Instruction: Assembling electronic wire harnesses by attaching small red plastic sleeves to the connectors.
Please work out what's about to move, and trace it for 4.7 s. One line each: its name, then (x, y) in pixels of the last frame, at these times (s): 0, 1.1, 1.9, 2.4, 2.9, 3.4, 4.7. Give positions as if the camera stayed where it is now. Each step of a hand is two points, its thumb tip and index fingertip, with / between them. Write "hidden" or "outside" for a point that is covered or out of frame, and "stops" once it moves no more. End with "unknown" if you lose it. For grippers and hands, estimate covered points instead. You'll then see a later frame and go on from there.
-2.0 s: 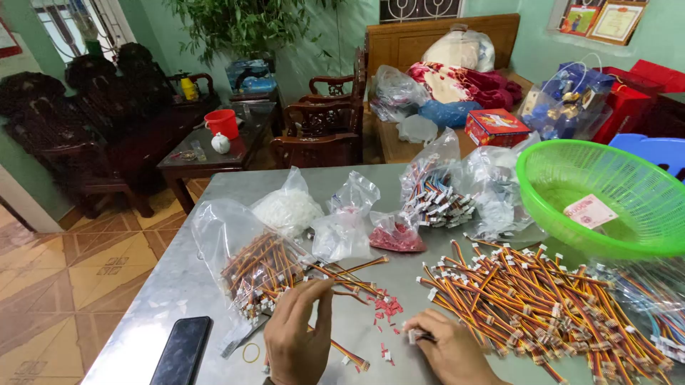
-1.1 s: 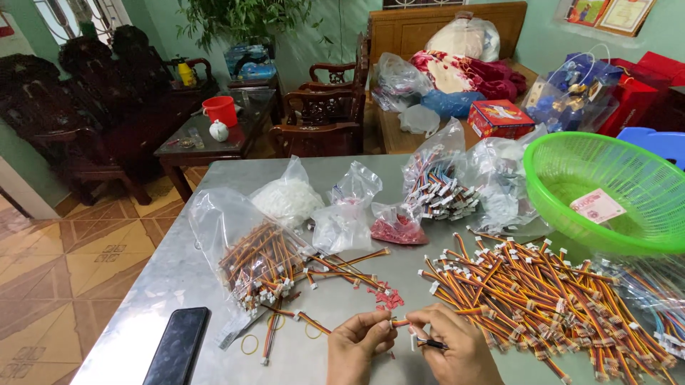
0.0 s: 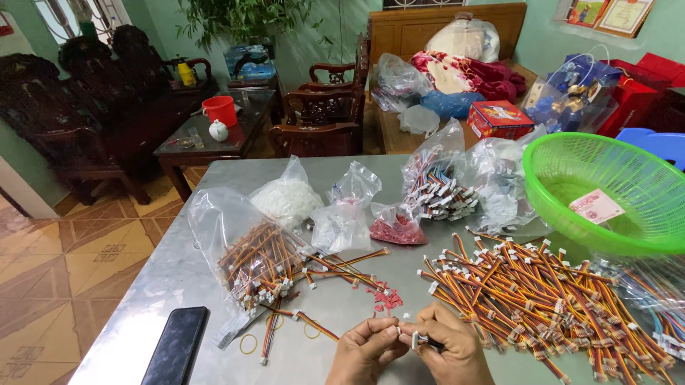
white connector tool with black wires: (424, 340) (424, 336) (420, 340) (419, 343) (418, 340) (420, 347) (432, 317)
orange wire harness: (400, 330) (398, 329) (398, 329) (399, 330) (399, 329) (400, 329) (413, 322)
right hand: (403, 335)/(400, 326) (422, 336)/(399, 327) (415, 335)/(398, 323) (409, 333)/(400, 326) (420, 338)/(399, 326) (421, 338)/(401, 327) (429, 322)/(428, 318)

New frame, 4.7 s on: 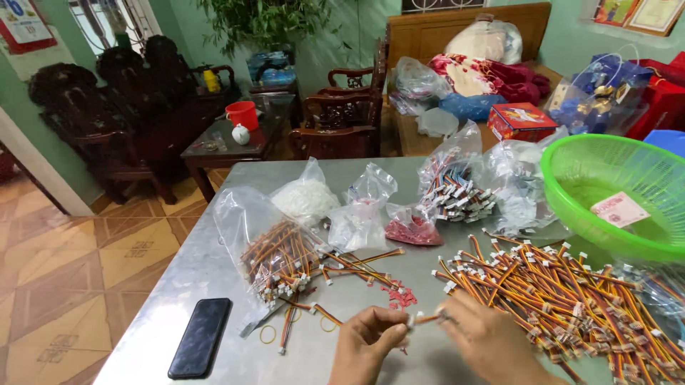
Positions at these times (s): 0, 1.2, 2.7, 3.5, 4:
white connector tool with black wires: (445, 315) (436, 322) (440, 336) (463, 314) (387, 359)
orange wire harness: (330, 317) (388, 278) (450, 326) (384, 275) (386, 276)
left hand: (406, 327)/(406, 319) (372, 308)/(367, 305) (405, 323)/(404, 318) (346, 297)/(343, 289) (347, 295)/(344, 288)
right hand: (442, 320)/(441, 317) (440, 319)/(431, 313) (443, 340)/(434, 332) (455, 316)/(449, 315) (381, 359)/(379, 351)

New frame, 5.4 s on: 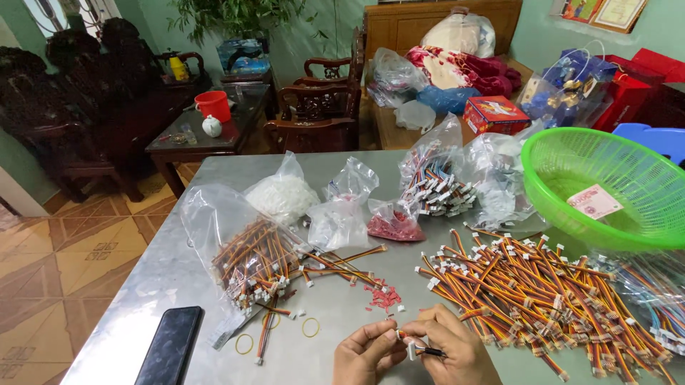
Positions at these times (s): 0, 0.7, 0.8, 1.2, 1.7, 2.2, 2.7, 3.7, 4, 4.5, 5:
white connector tool with black wires: (422, 350) (420, 338) (418, 341) (407, 337) (464, 306) (441, 314) (425, 325) (438, 323) (429, 352) (425, 349) (430, 343)
orange wire harness: (402, 336) (402, 333) (401, 335) (441, 320) hidden hidden hidden hidden hidden hidden hidden
orange wire harness: hidden hidden hidden hidden hidden hidden (335, 281) (308, 260) (408, 307) (404, 329) (409, 339)
left hand: (395, 333)/(394, 326) (393, 331)/(393, 324) (393, 333)/(393, 326) (398, 336)/(397, 331) (350, 309)/(363, 295) (307, 287)/(313, 286) (318, 297)/(317, 284) (311, 281)/(314, 275) (372, 313)/(373, 305) (393, 329)/(394, 319) (400, 333)/(403, 325)
right hand: (431, 344)/(404, 330) (416, 334)/(431, 346) (413, 335)/(428, 345) (409, 336)/(422, 346) (458, 312)/(460, 309) (442, 320)/(428, 309) (439, 327)/(434, 322) (443, 328)/(421, 311) (421, 333)/(410, 319) (428, 336)/(410, 324) (411, 338)/(409, 329)

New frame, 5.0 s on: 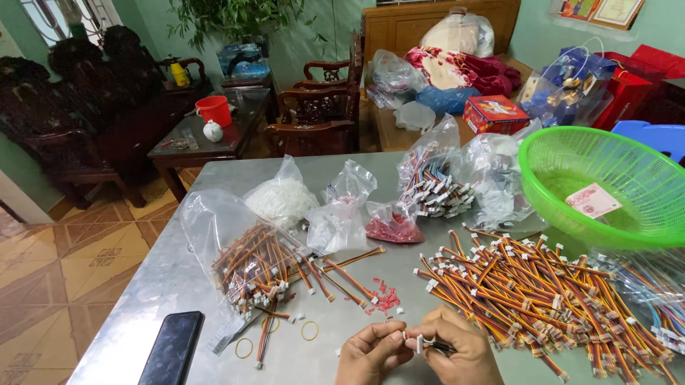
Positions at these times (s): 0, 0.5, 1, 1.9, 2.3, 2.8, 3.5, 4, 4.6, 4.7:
white connector tool with black wires: (428, 344) (424, 336) (412, 335) (410, 310) (417, 316) (426, 325) (413, 308) (383, 296) (423, 332) (421, 347)
orange wire harness: (408, 340) (408, 333) (449, 323) hidden hidden hidden hidden hidden hidden hidden
orange wire harness: (351, 280) (351, 280) (351, 280) hidden hidden hidden (333, 307) (328, 287) (374, 297) (382, 312)
left hand: (399, 335)/(403, 326) (399, 332)/(398, 327) (405, 339)/(405, 333) (359, 315)/(333, 328) (335, 316)/(320, 328) (325, 300)/(333, 289) (315, 342)/(308, 343) (304, 328)/(308, 326) (335, 318)/(334, 308) (348, 321)/(349, 312)
right hand: (409, 339)/(407, 331) (421, 334)/(430, 342) (419, 340)/(428, 348) (416, 314)/(398, 295) (388, 314)/(367, 305) (436, 328)/(410, 312) (417, 312)/(405, 306) (395, 296)/(387, 299) (421, 330)/(409, 315) (419, 338)/(400, 325)

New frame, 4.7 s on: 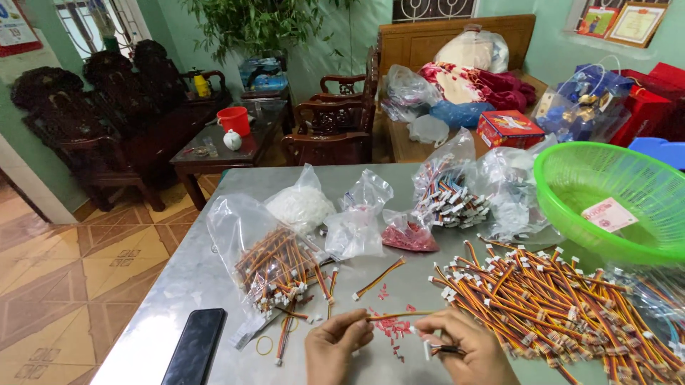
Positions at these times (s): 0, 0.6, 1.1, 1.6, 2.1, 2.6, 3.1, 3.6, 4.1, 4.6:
white connector tool with black wires: (437, 349) (428, 355) (428, 340) (414, 336) (487, 332) (414, 305) (388, 299) (459, 341) (459, 355) (445, 363)
orange wire harness: (398, 314) (409, 344) (410, 341) (454, 328) hidden hidden hidden hidden hidden hidden
orange wire harness: (380, 278) (380, 278) (380, 278) (380, 278) (380, 278) (370, 280) (367, 278) (368, 278) (404, 288) (428, 345)
left hand: (364, 323)/(365, 314) (403, 343)/(405, 334) (401, 340)/(402, 336) (407, 344)/(408, 340) (359, 300)/(363, 287) (347, 305)/(352, 310) (340, 319)/(356, 308) (342, 314)/(350, 304) (368, 304)/(368, 300) (415, 343)/(415, 336)
right hand: (434, 341)/(417, 327) (429, 351)/(408, 342) (424, 342)/(431, 349) (420, 346)/(432, 351) (484, 339)/(482, 328) (415, 310)/(406, 312) (396, 300)/(392, 299) (459, 342)/(447, 329) (443, 346)/(436, 333) (452, 354)/(430, 340)

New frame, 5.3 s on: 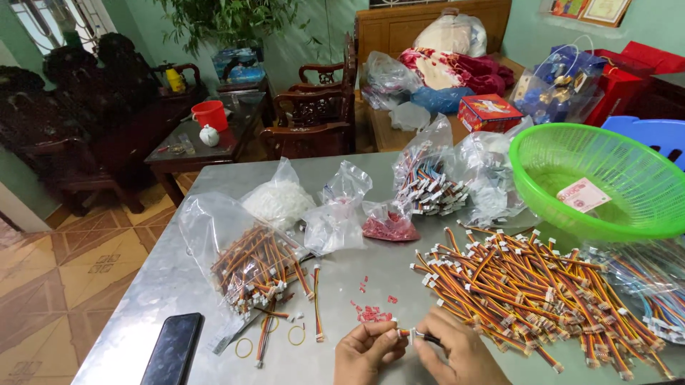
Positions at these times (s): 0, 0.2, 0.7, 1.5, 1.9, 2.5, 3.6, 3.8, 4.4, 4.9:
white connector tool with black wires: (422, 337) (414, 340) (410, 338) (403, 349) (391, 355) (406, 331) (372, 343) (392, 325) (408, 316) (381, 280)
orange wire harness: (404, 334) (406, 339) (453, 328) hidden hidden hidden hidden hidden hidden hidden
orange wire harness: (317, 303) (317, 303) (317, 303) (319, 298) (330, 286) hidden (329, 298) (314, 293) (350, 361) (308, 298)
left hand: (395, 332)/(394, 326) (400, 337)/(400, 331) (402, 337)/(403, 334) (310, 324)/(314, 328) (334, 293)/(327, 284) (338, 275)/(337, 267) (290, 291)/(292, 287) (279, 288)/(282, 281) (333, 321)/(336, 316) (293, 304)/(292, 295)
right hand: (418, 339)/(424, 342) (417, 338)/(432, 347) (413, 339)/(426, 345) (407, 352)/(388, 355) (396, 348)/(389, 349) (415, 328)/(402, 328) (370, 343)/(366, 341) (390, 323)/(379, 316) (411, 320)/(403, 312) (380, 283)/(372, 280)

